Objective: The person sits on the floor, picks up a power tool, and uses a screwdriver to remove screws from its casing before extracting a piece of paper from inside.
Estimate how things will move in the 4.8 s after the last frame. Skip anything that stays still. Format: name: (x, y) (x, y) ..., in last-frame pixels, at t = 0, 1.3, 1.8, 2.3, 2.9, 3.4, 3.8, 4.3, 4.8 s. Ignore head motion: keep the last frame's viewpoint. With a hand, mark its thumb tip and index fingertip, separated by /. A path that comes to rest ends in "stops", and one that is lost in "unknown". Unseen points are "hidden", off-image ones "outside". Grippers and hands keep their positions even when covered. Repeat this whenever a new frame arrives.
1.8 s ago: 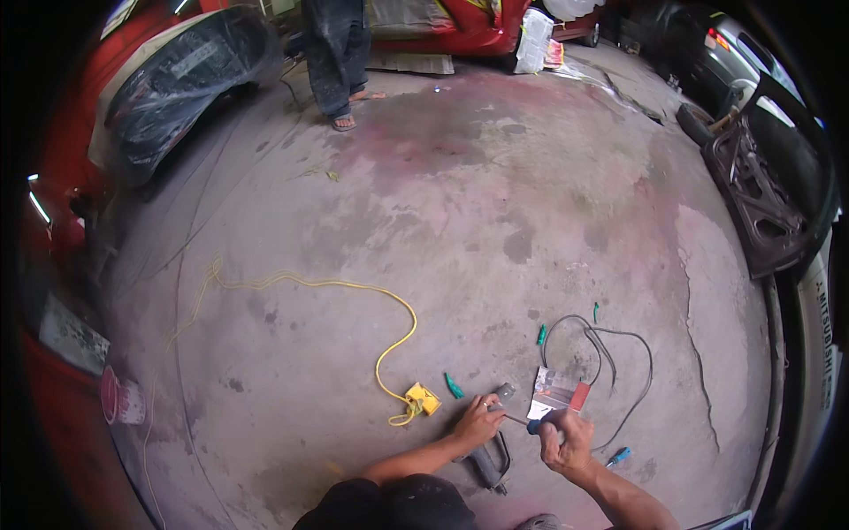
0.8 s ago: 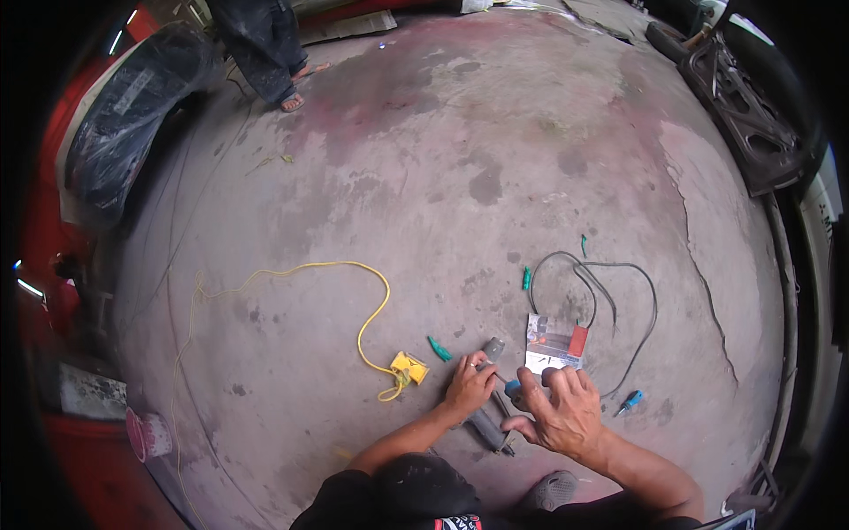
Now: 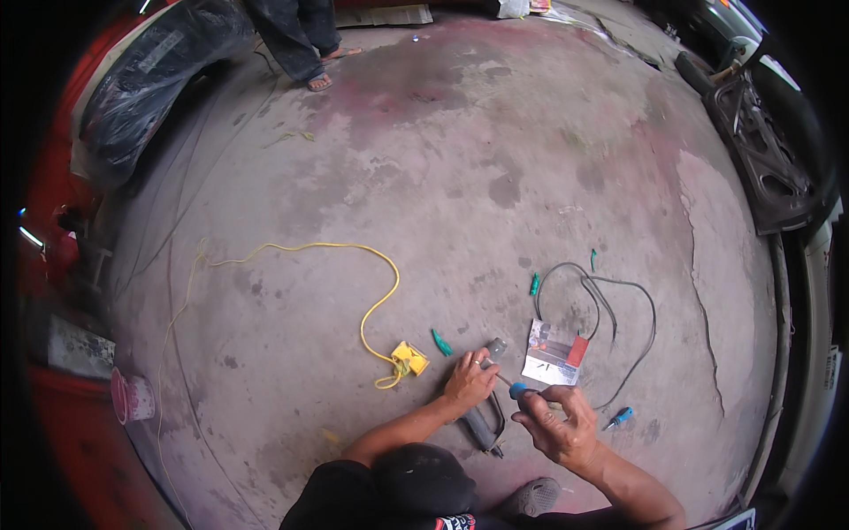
left hand: (493, 377)/(495, 368) (489, 380)/(492, 361) (489, 374)/(486, 351) (493, 377)/(494, 367) stops

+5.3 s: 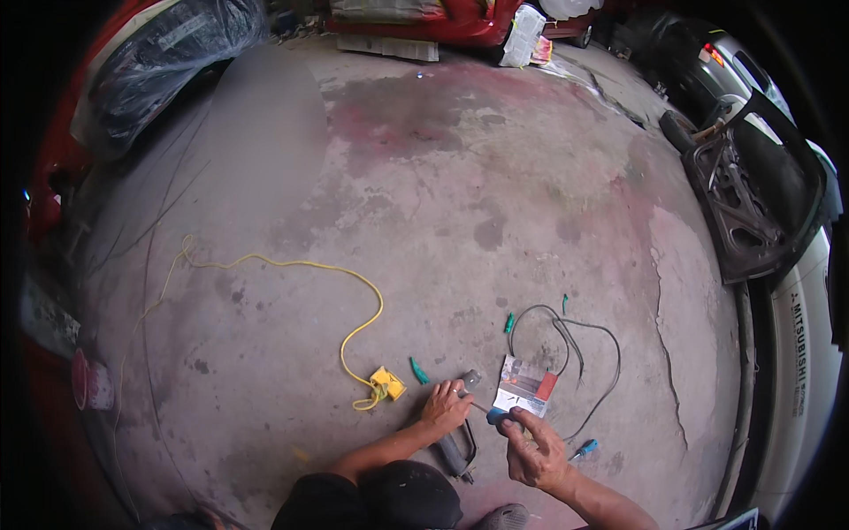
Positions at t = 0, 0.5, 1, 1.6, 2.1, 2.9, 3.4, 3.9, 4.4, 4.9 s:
gray heat gun: (447, 428) (447, 426) (445, 427) (439, 422) (440, 418) (427, 412) (437, 420) (447, 414) (440, 412) (441, 410)
long screwdriver with black and blue handle: (495, 416) (492, 417) (495, 417) (500, 418) (503, 423) (608, 441) (617, 478) (611, 481) (589, 456) (512, 425)
left hand: (465, 407)/(469, 399) (466, 407)/(469, 399) (464, 407)/(466, 398) (462, 407)/(463, 398) (459, 400)/(458, 394) (455, 396)/(458, 385) (456, 403)/(454, 402) (512, 389)/(513, 387) (431, 406)/(422, 391) (436, 427)/(430, 390)
right hand: (512, 442)/(503, 425) (502, 442)/(502, 424) (510, 439)/(505, 420) (502, 443)/(501, 420) (502, 444)/(506, 422) (608, 458)/(625, 439) (643, 490)/(667, 467) (637, 487)/(663, 462) (616, 461)/(632, 445) (526, 439)/(539, 413)

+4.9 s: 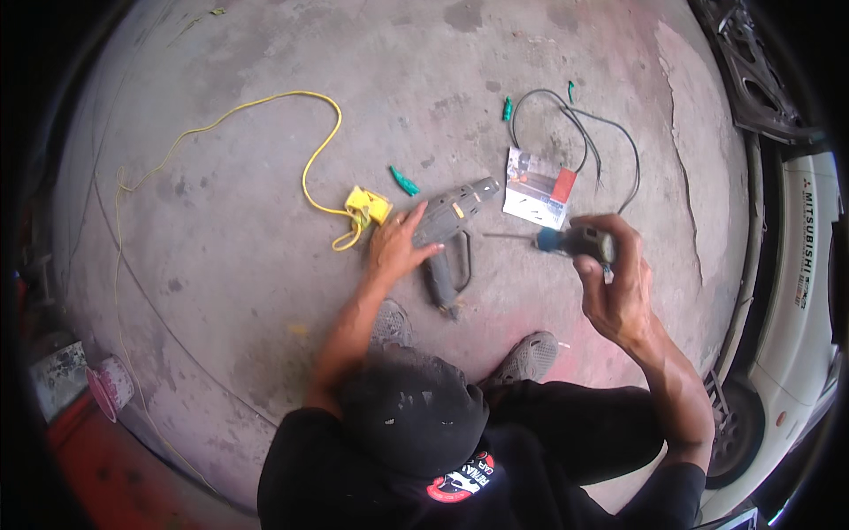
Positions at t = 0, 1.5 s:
right hand: (569, 261)/(585, 223) (535, 254)/(566, 215)

